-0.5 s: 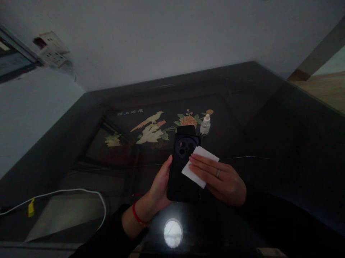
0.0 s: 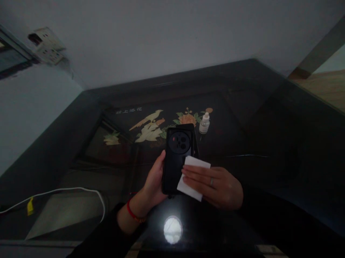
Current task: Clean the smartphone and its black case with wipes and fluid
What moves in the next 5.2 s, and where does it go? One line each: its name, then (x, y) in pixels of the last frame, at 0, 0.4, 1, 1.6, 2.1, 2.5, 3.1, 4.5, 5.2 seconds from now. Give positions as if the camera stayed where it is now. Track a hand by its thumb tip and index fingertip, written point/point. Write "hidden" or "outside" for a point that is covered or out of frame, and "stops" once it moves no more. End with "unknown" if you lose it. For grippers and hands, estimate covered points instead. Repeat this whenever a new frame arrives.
black phone case: (177, 161) (176, 160) (188, 183) (180, 173) (180, 170) (182, 173) (181, 172) (174, 163) (174, 163)
white folded wipe: (194, 178) (196, 180) (207, 149) (213, 149) (208, 152) (205, 154) (205, 158) (196, 177) (195, 172)
left hand: (168, 152)/(188, 153) (167, 151)/(186, 151) (180, 161)/(200, 177) (173, 154)/(193, 165) (173, 154)/(188, 156) (178, 162)/(183, 145) (178, 162)/(181, 145) (167, 153)/(173, 139) (166, 153)/(173, 139)
right hand: (198, 186)/(185, 180) (201, 189)/(187, 180) (208, 159)/(195, 152) (210, 159)/(201, 152) (208, 163)/(196, 157) (208, 163)/(193, 156) (208, 165)/(194, 159) (200, 186)/(189, 183) (202, 182)/(191, 179)

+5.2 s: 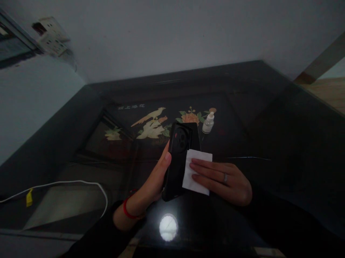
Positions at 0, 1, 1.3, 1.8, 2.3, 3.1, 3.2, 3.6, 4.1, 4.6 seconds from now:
black phone case: (177, 161) (177, 161) (177, 161) (173, 157) (172, 156) (184, 187) (182, 188) (181, 199) (181, 203) (179, 167)
white folded wipe: (198, 171) (196, 173) (196, 175) (194, 176) (191, 189) (213, 188) (213, 206) (200, 177) (204, 188) (207, 163)
right hand: (205, 182)/(193, 178) (202, 185)/(190, 180) (201, 186)/(190, 180) (202, 187)/(188, 183) (201, 193)/(184, 191) (224, 199)/(201, 191) (237, 230)/(202, 215) (208, 187)/(192, 184) (215, 200)/(196, 197) (213, 169)/(198, 159)

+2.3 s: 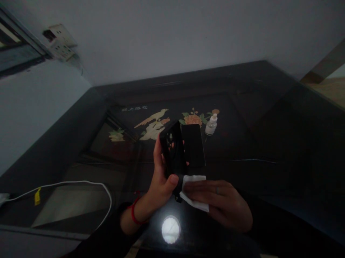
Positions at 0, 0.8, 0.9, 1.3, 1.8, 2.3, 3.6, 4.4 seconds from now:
black phone case: (175, 158) (187, 191) (185, 191) (185, 204) (184, 208) (182, 170) (196, 185) (193, 178)
white folded wipe: (195, 192) (218, 194) (218, 213) (204, 180) (208, 193) (210, 166) (203, 167) (199, 179)
left hand: (175, 174)/(160, 137) (196, 194)/(177, 155) (190, 190)/(175, 159) (191, 201)/(174, 177) (193, 211)/(173, 181) (174, 175)/(185, 153) (182, 159)/(203, 164) (179, 156)/(200, 162)
right hand: (205, 197)/(188, 194) (229, 206)/(205, 196) (242, 239)/(207, 222) (212, 191)/(196, 188) (219, 205)/(199, 201) (217, 172)/(202, 163) (207, 183)/(193, 175) (202, 196)/(190, 187)

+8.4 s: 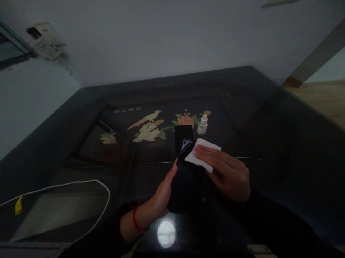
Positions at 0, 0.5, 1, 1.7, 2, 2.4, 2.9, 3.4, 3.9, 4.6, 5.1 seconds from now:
black phone case: (187, 178) (187, 182) (186, 181) (184, 176) (186, 178) (186, 175) (191, 182) (188, 177) (186, 176) (188, 169) (184, 169)
white folded wipe: (204, 155) (197, 157) (198, 157) (205, 153) (199, 154) (198, 162) (196, 158) (209, 151) (203, 161) (236, 135) (202, 165)
left hand: (178, 163)/(188, 158) (174, 168)/(192, 172) (176, 166)/(196, 173) (175, 161)/(197, 169) (177, 162)/(196, 166) (174, 168)/(177, 149) (183, 170)/(186, 156) (176, 165)/(195, 169) (176, 162)/(196, 166) (174, 159)/(177, 148) (173, 160)/(167, 145)
right hand: (206, 164)/(194, 156) (200, 168)/(188, 159) (200, 168)/(188, 160) (206, 165)/(194, 157) (200, 161)/(189, 157) (203, 167)/(190, 164) (197, 169)/(185, 161) (210, 163)/(196, 154) (207, 169)/(192, 164) (241, 136)/(236, 134) (201, 168)/(192, 168)

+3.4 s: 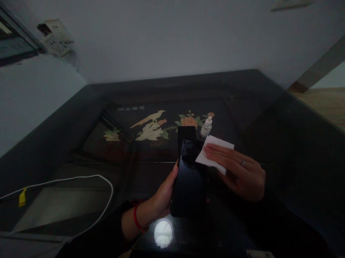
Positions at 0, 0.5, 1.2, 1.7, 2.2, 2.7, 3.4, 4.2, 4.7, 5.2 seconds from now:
black phone case: (191, 178) (189, 177) (191, 170) (187, 170) (181, 178) (188, 187) hidden hidden (189, 182) (188, 178)
white folded wipe: (215, 153) (208, 163) (243, 138) (206, 167) (211, 164) (201, 164) (191, 174) (188, 181) (178, 206) (179, 221)
left hand: (180, 166)/(198, 171) (180, 162)/(199, 167) (178, 160)/(180, 148) (177, 160)/(170, 145) (175, 162)/(192, 166) (181, 168)/(201, 177) unknown
right hand: (214, 166)/(202, 156) (212, 171)/(196, 165) (247, 139)/(243, 138) (206, 170)/(196, 169) (208, 166)/(201, 156) (202, 174)/(189, 163) (193, 182)/(183, 171) (191, 191)/(179, 182) (181, 215)/(169, 209) (182, 227)/(171, 220)

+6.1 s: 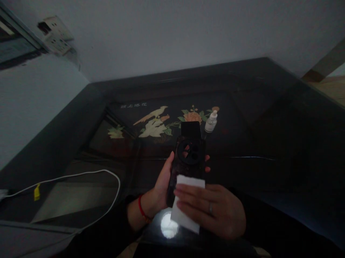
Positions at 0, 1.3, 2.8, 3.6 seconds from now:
black phone case: (188, 172) (177, 165) (198, 196) (183, 172)
white folded wipe: (188, 203) (200, 191) (210, 158) (207, 179)
left hand: (175, 152)/(204, 157) (164, 145)/(192, 147) (184, 169)/(207, 177) (171, 152)/(191, 152)
right hand: (191, 211)/(178, 203) (200, 205)/(187, 197) (215, 170)/(199, 159) (212, 192)/(198, 177)

